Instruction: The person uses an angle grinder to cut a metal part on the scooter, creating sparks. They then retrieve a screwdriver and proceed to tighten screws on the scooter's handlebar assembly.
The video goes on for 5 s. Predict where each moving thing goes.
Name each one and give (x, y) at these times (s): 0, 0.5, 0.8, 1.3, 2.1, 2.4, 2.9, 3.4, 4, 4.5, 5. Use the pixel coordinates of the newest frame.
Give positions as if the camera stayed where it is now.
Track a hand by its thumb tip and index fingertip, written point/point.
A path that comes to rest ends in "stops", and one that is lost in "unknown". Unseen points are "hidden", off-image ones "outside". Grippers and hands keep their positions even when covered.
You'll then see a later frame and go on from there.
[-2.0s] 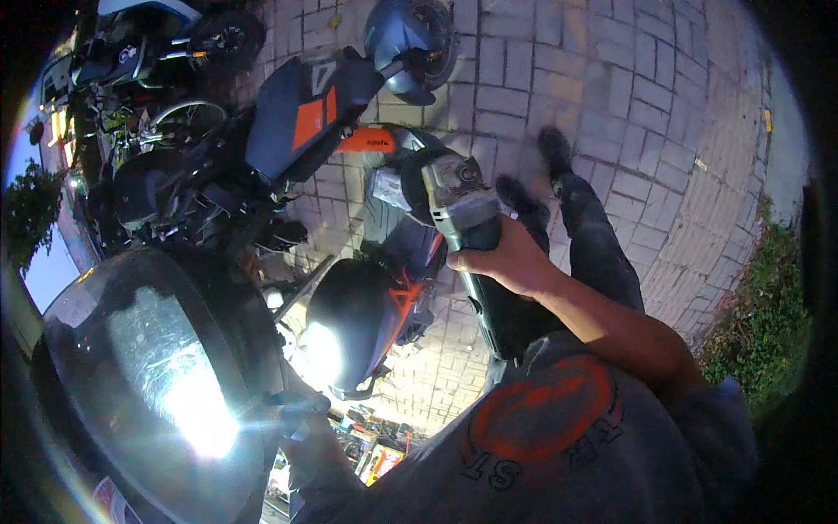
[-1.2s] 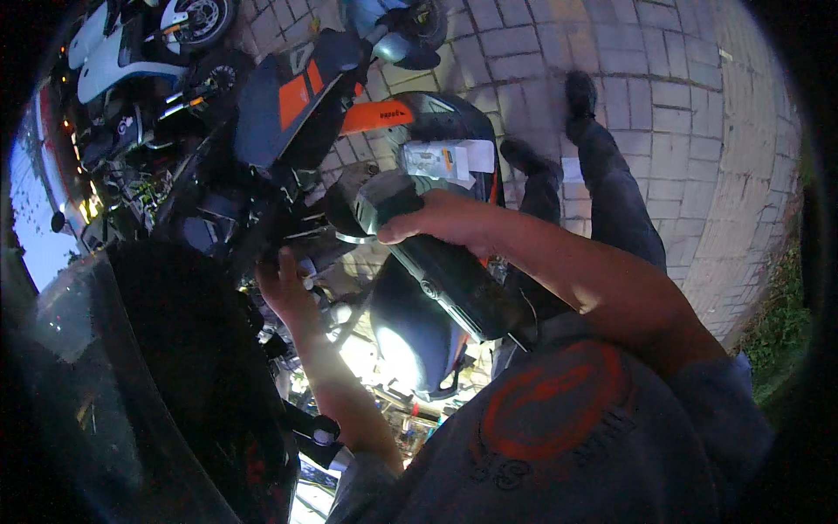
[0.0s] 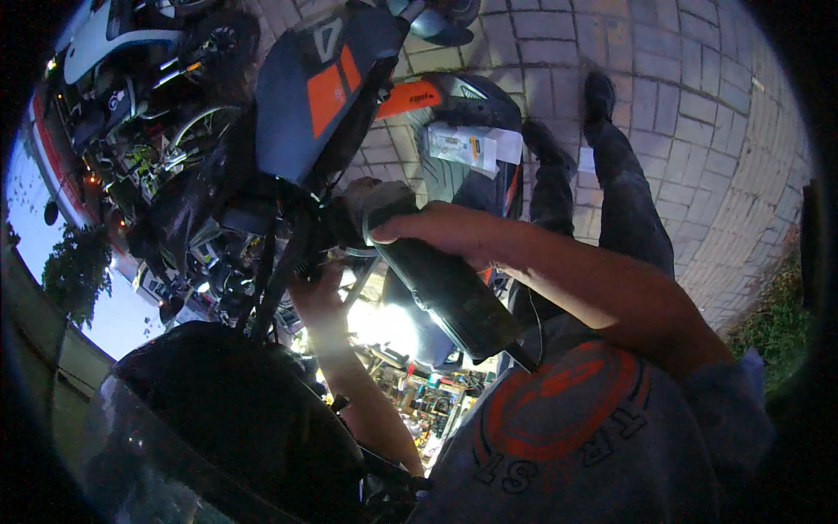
green angle grinder: (426, 266) (411, 266) (408, 265) stops
left hand: (337, 265)/(296, 243) (356, 250)/(292, 241) (350, 251)/(297, 236) (346, 249)/(295, 233) stops
right hand: (378, 234)/(394, 256) (361, 226)/(379, 250) (358, 225)/(376, 248) (353, 227)/(367, 247) (352, 226)/(366, 247) (350, 227)/(366, 244) (346, 224)/(360, 241) (349, 228)/(357, 241) (341, 220)/(341, 219) (342, 217)/(338, 220) (334, 215)/(335, 220)

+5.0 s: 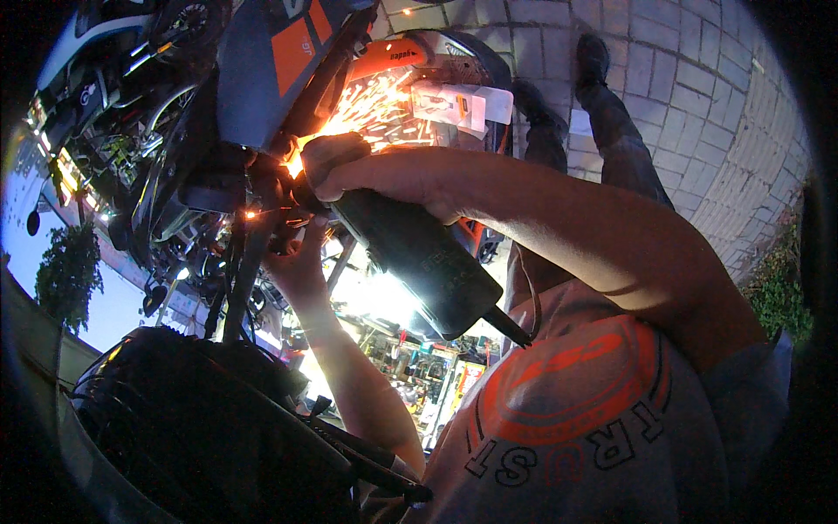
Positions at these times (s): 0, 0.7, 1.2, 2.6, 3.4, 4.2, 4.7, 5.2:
green angle grinder: (389, 234) (386, 234) (385, 234) (387, 234) (404, 231) (587, 227) (621, 326) (572, 388)
left hand: (321, 215)/(267, 203) (324, 216)/(263, 200) (319, 214)/(261, 201) (316, 211)/(264, 202) (319, 215)/(272, 201) (399, 248)/(390, 226) (604, 337)/(582, 315) (588, 369)/(580, 342)
right hand: (310, 183)/(312, 188) (311, 187)/(318, 187) (315, 178)/(314, 183) (307, 186)/(320, 199) (342, 184)/(361, 209) (577, 180)/(565, 179) (622, 255)/(614, 238) (578, 301)/(575, 290)

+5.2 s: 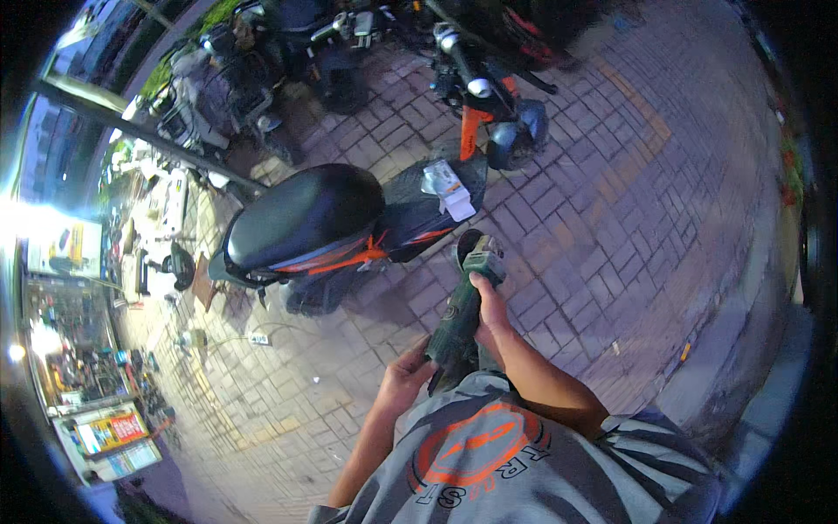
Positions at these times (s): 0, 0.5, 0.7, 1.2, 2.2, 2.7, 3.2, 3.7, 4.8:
green angle grinder: (465, 308) (384, 276) (353, 312) (299, 389) (326, 359) stops
small white printed box: (446, 189) (446, 189) (446, 189) (446, 189) (446, 189) (446, 189) (448, 194) (474, 234) (362, 346)
left hand: (436, 364)/(434, 340) (406, 310)/(422, 307) (393, 342)/(396, 336) (333, 378)/(343, 382) (351, 361)/(354, 372) (379, 411)/(382, 411) (274, 262)/(263, 252) (279, 212)/(265, 210) (420, 500)/(429, 497)
right hand: (475, 276)/(465, 283) (403, 251)/(386, 274) (382, 295)/(381, 309) (435, 319)/(442, 315) (392, 363)/(391, 354) (434, 279)/(448, 264) (456, 210)/(474, 191) (492, 248)/(501, 239) (370, 351)/(367, 319)

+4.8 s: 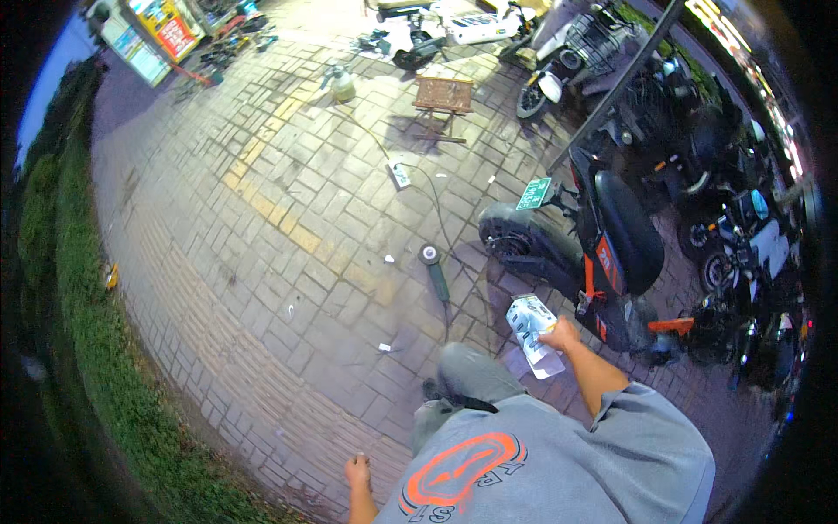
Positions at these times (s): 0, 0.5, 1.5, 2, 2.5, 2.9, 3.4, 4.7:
small white printed box: (534, 330) (454, 241) (271, 41) (302, 5) outside hidden hidden hidden
small metal wrench: hidden hidden hidden hidden hidden outside (323, 17) outside
left hand: (363, 453)/(367, 457) (283, 359)/(284, 365) (254, 30)/(260, 35) (251, 18)/(254, 24) (261, 17)/(260, 22) (278, 4)/(274, 9) (282, 3)/(282, 5) outside
right hand: (538, 340)/(557, 323) (450, 232)/(465, 242) (278, 25)/(283, 21) outside outside outside/(313, 3) (321, 27)/(323, 30) outside

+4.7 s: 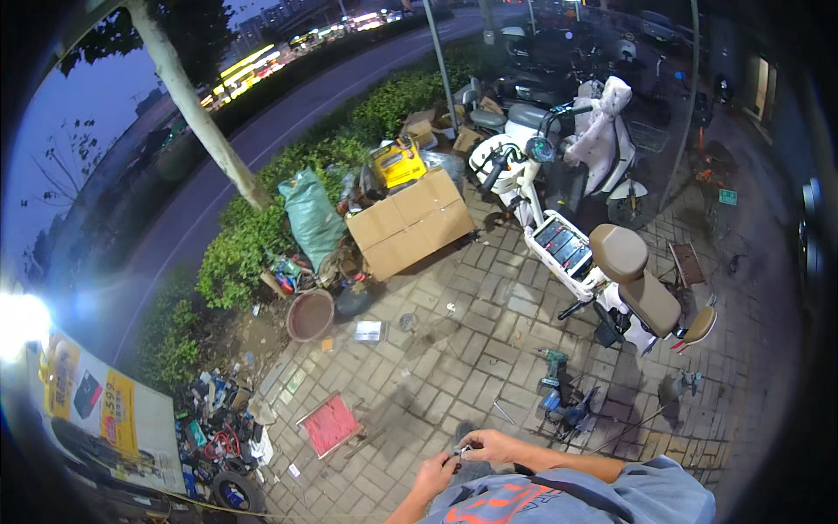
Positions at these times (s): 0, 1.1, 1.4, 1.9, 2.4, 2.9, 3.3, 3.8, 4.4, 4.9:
small metal wrench: (462, 449) (679, 441) (752, 436) hidden hidden (802, 261) (792, 217) (778, 175) (731, 137) (709, 156)
left hand: (460, 459)/(457, 459) (680, 439)/(673, 436) unknown
right hand: (463, 457)/(462, 449) (666, 447)/(665, 446) (742, 438)/(740, 439) unknown

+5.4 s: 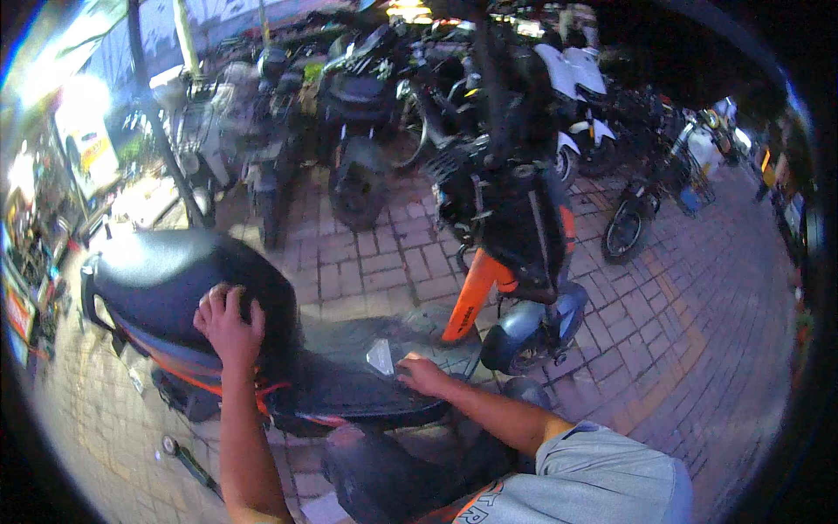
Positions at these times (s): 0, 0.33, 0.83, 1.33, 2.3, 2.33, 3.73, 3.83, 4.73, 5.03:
black metal holder bracket: (452, 196) (452, 196) (450, 204) (441, 208) (424, 204) (422, 205) (423, 156) (415, 134) (417, 127) hidden
left hand: (250, 304)/(237, 290) (308, 262)/(299, 247) (464, 170)/(461, 146) (460, 171)/(438, 123) (458, 171)/(433, 148) (458, 173)/(432, 148) (444, 186)/(427, 131) (447, 175)/(427, 136) (458, 171)/(434, 147) (463, 171)/(443, 152)
right hand: (399, 377)/(396, 365) (496, 267)/(498, 254) (480, 189)/(488, 163) (466, 190)/(468, 173) (492, 172)/(495, 143) (492, 173)/(495, 142) (475, 186)/(477, 138) (475, 187)/(478, 138) (478, 184)/(480, 145) (479, 180)/(478, 150)

